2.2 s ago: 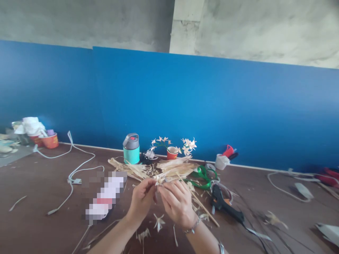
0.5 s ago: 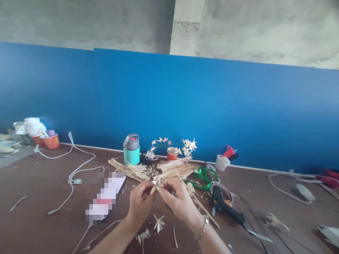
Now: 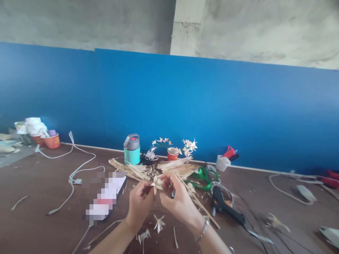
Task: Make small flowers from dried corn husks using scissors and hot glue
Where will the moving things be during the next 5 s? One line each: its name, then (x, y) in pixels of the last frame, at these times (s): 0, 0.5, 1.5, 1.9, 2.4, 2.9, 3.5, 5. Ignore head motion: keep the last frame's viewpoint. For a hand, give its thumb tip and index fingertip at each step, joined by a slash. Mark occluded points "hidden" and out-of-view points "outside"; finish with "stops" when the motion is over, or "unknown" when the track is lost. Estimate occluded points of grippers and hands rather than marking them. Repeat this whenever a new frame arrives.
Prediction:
right hand: (162, 193)/(160, 181) (162, 190)/(160, 189) (163, 188)/(164, 195) (163, 188)/(163, 194) (162, 189)/(161, 194) (164, 189)/(162, 187) (158, 196)/(155, 199) (158, 188)/(159, 193)

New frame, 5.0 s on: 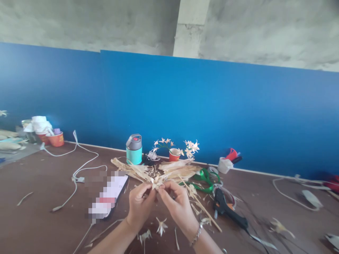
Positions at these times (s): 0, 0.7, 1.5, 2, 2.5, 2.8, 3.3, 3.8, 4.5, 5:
small corn husk flower: (155, 183) (159, 185) (163, 192) (169, 203) (162, 183) (161, 181) (161, 181) (159, 183) stops
left hand: (154, 187)/(157, 195) (158, 190)/(160, 196) (161, 194)/(165, 200) (167, 202)/(174, 205) (157, 188)/(161, 190) (157, 189)/(161, 189) (157, 190)/(161, 192) (156, 189)/(159, 190) (155, 186)/(158, 192) (156, 188)/(160, 194)
right hand: (160, 189)/(161, 194) (163, 188)/(165, 192) (167, 188)/(168, 191) (168, 194)/(170, 198) (169, 183)/(169, 184) (166, 189)/(165, 192) (163, 191)/(162, 197) (161, 191)/(161, 194) (158, 188)/(160, 194) (162, 186)/(163, 191)

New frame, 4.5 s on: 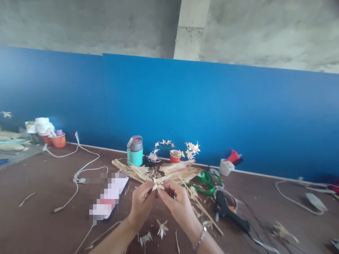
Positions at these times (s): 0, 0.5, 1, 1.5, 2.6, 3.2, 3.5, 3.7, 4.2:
right hand: (159, 190)/(160, 196) (163, 188)/(164, 192) (169, 181)/(166, 186) (161, 189)/(158, 192) (163, 189)/(168, 198) (165, 194)/(167, 199) (165, 194)/(166, 198) (166, 194)/(166, 199) (168, 194)/(166, 196)

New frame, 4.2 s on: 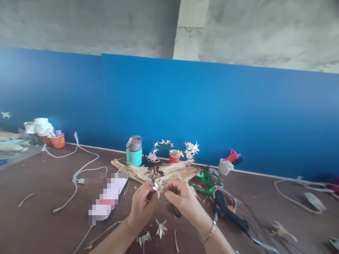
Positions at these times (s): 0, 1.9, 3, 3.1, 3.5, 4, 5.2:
black hot glue gun: (223, 207) (223, 207) (222, 205) (224, 201) (195, 200) (178, 202) (176, 202)
left hand: (155, 191)/(156, 196) (160, 189)/(163, 190) (165, 191)/(163, 192) (165, 190)/(163, 191) (165, 189)/(164, 191) stops
right hand: (167, 194)/(165, 196) (170, 178)/(173, 192) (232, 218)/(226, 205) (230, 212)/(226, 200) (191, 200)/(190, 198) (179, 208)/(176, 205) (181, 211)/(179, 210)

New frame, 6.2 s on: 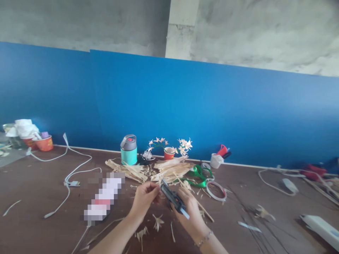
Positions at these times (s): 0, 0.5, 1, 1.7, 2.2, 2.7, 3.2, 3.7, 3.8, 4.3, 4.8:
black hot glue gun: (172, 196) (172, 196) (172, 196) (175, 196) (208, 196) (217, 199) stops
right hand: (177, 204)/(175, 204) (177, 204)/(175, 205) (176, 204)/(175, 204) (179, 202)/(176, 197) (211, 202)/(214, 197) (188, 189)/(183, 180) (170, 186)/(169, 183) (169, 188)/(168, 184) (169, 188)/(167, 187) (169, 188)/(167, 190) (170, 189)/(167, 191)

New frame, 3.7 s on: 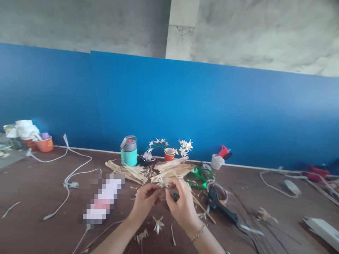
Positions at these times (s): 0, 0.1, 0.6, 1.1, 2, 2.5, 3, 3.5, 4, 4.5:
left hand: (162, 189)/(162, 191) (162, 189)/(161, 191) (162, 190)/(162, 192) (162, 191)/(162, 192) (161, 191)/(161, 194) (161, 191)/(161, 195) (159, 188)/(159, 190) (161, 190)/(162, 192) (165, 191)/(166, 194) (167, 194)/(166, 197)
right hand: (170, 190)/(168, 186) (170, 190)/(167, 188) (169, 190)/(167, 191) (170, 191)/(167, 193) (168, 191)/(166, 193) (168, 192)/(165, 195) (169, 192)/(167, 189) (165, 193)/(162, 191) (164, 191)/(163, 191) (165, 189)/(166, 194)

